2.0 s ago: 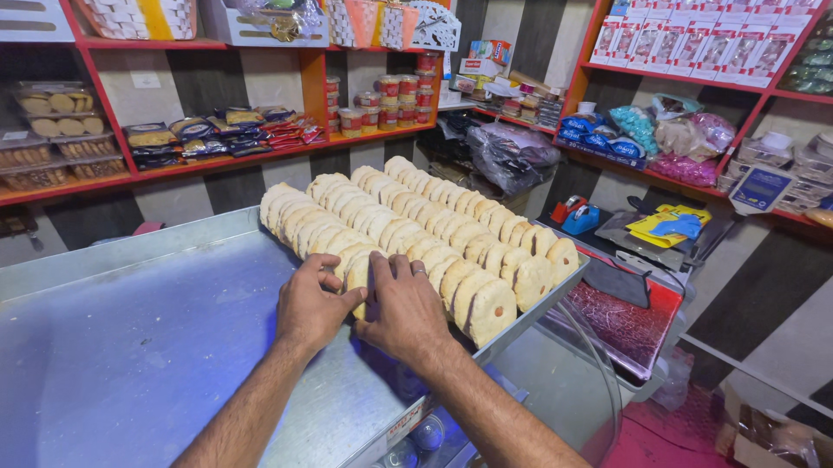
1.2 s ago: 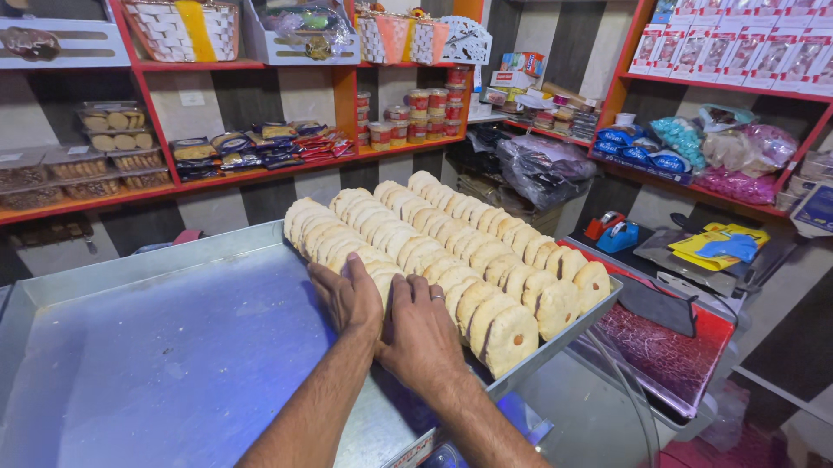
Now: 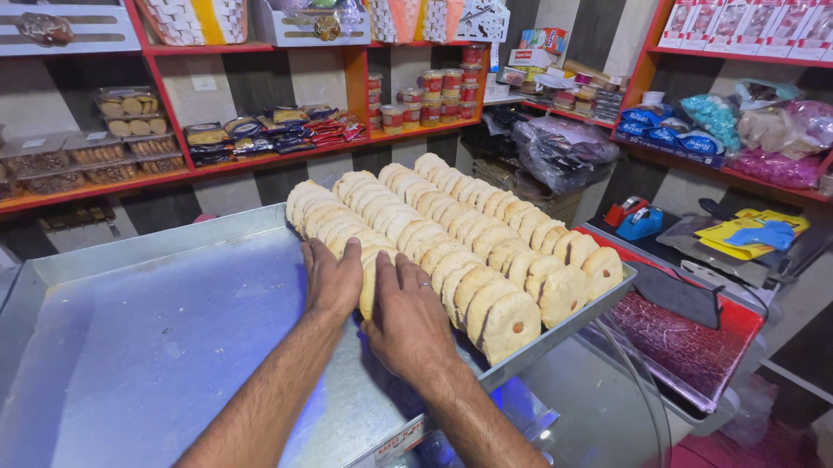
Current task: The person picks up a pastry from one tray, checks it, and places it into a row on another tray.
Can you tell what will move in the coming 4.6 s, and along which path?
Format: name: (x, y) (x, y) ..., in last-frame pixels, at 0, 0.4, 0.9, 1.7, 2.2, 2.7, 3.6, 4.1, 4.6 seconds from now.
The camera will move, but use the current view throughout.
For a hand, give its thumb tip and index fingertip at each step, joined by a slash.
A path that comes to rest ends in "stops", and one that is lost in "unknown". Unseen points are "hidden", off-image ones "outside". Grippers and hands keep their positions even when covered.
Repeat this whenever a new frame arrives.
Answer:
round almond-topped pastry: (371, 282) (375, 280) (371, 285) (391, 295) stops
left hand: (353, 239)/(314, 243) (368, 255)/(327, 245) (361, 253)/(323, 240) (267, 335)/(276, 321) outside outside unknown
right hand: (362, 327)/(385, 256) (362, 325)/(386, 261) (352, 329)/(388, 259) (302, 343)/(314, 354) outside outside unknown

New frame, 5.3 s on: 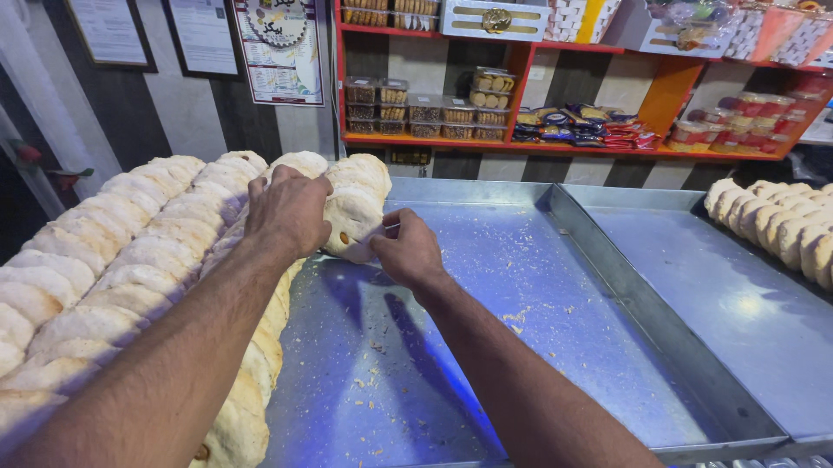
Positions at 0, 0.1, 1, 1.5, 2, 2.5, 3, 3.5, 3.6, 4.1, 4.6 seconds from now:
round almond-topped pastry: (351, 226) (351, 228) (374, 222) (396, 240) (405, 260) (402, 259) (416, 261) (425, 286) (431, 294) (501, 351) outside
left hand: (329, 222)/(329, 197) (327, 223)/(329, 203) (354, 210)/(357, 192) (398, 251)/(367, 210) (398, 247)/(375, 221) (387, 270)/(365, 224) (394, 270)/(383, 223) (405, 298)/(397, 236) (406, 308)/(402, 241) (480, 379)/(453, 276) outside/(626, 375)
right hand: (371, 244)/(382, 226) (370, 242)/(378, 227) (405, 223)/(403, 223) (426, 236)/(422, 238) (425, 247)/(420, 226) (427, 259)/(424, 224) (441, 265)/(440, 228) (457, 291)/(456, 241) (464, 300)/(463, 246) (557, 377)/(557, 292) outside/(727, 396)

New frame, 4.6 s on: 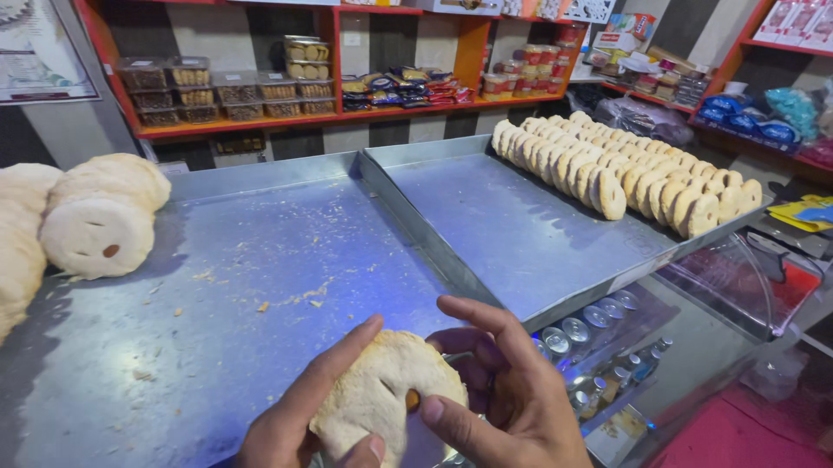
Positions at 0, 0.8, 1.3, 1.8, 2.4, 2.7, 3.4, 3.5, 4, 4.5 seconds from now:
round almond-topped pastry: (388, 403) (653, 278) (689, 252) (649, 203) (621, 189) (615, 199) (607, 201) (608, 199) (602, 203) (599, 204)
left hand: (378, 429)/(376, 318) (664, 289)/(632, 238) (707, 257)/(684, 215) (652, 211)/(637, 178) (616, 193)/(600, 168) (607, 186)/(588, 180) (598, 165)/(554, 170) (597, 158)/(555, 171) (593, 163)/(549, 177) (581, 172)/(544, 180)
right hand: (428, 403)/(442, 309) (700, 271)/(682, 235) (722, 246)/(710, 214) (669, 205)/(658, 174) (640, 215)/(639, 158) (628, 226)/(625, 172) (617, 227)/(619, 174) (617, 228)/(619, 174) (619, 225)/(620, 176) (625, 226)/(625, 174)

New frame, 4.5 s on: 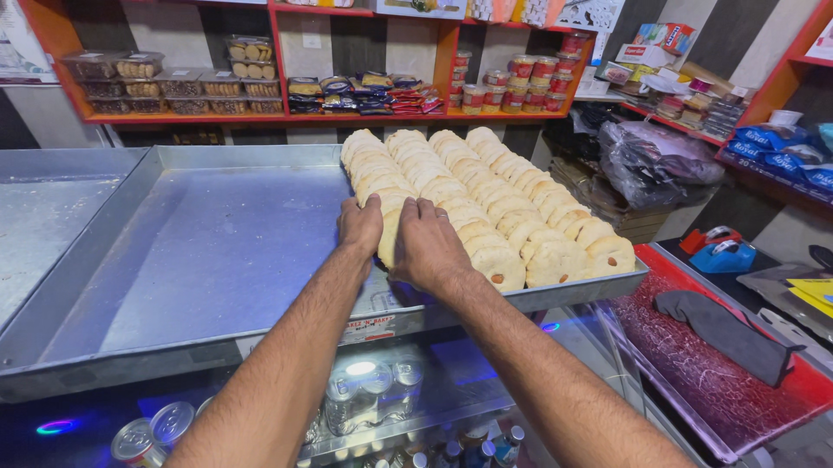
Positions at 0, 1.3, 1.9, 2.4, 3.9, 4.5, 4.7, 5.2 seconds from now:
left hand: (378, 194)/(358, 199) (192, 388)/(192, 386) outside outside outside outside outside outside
right hand: (389, 268)/(412, 202) (202, 358)/(214, 345) outside outside outside outside outside outside

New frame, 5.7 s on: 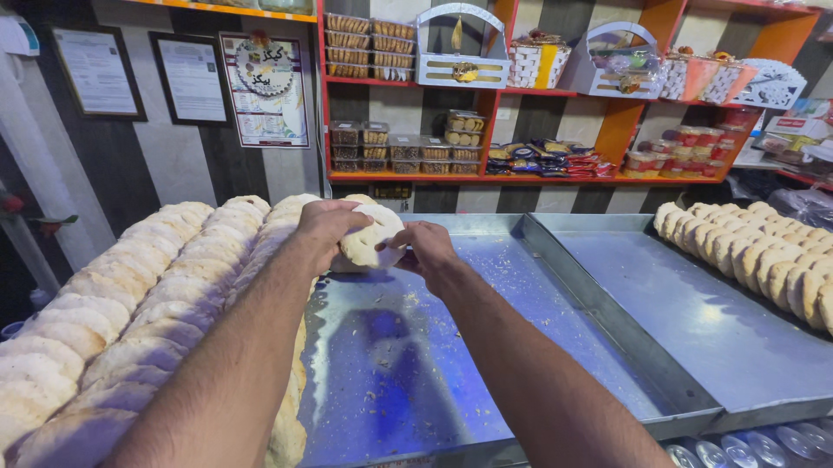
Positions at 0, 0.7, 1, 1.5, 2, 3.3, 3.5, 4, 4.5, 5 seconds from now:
round almond-topped pastry: (372, 237) (375, 243) (376, 248) (379, 264) (376, 354) (706, 418) (796, 416) outside outside outside
left hand: (372, 226)/(361, 207) (372, 240)/(353, 214) (366, 243)/(350, 219) (367, 264)/(363, 227) (356, 345)/(352, 279) (689, 437)/(654, 362) (789, 433)/(740, 361) outside outside outside
right hand: (388, 244)/(392, 230) (387, 241)/(391, 232) (387, 248)/(396, 225) (392, 260)/(403, 236) (405, 356)/(416, 302) (763, 453)/(755, 386) outside outside outside outside

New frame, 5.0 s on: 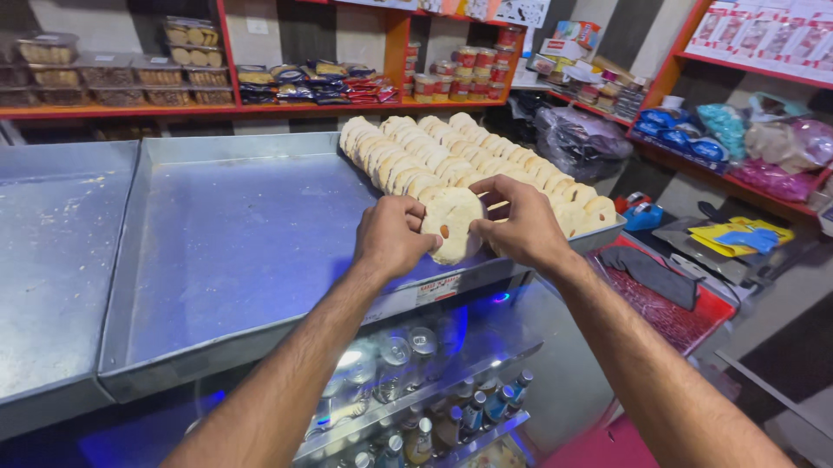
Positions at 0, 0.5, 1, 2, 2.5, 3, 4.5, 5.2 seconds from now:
round almond-topped pastry: (452, 225) (440, 225) (438, 226) (438, 226) (433, 222) (434, 223) (451, 233) (451, 233)
left hand: (436, 243)/(429, 218) (437, 244)/(426, 231) (430, 238)/(417, 226) (441, 237)/(404, 214) (433, 228)/(391, 191) (438, 210)/(386, 187) (408, 231)/(387, 209) (264, 344)/(254, 422)
right hand: (474, 228)/(472, 190) (465, 217)/(449, 190) (457, 220)/(445, 195) (453, 215)/(437, 191) (451, 219)/(442, 190) (455, 223)/(448, 188) (437, 220)/(426, 206) (335, 320)/(359, 346)

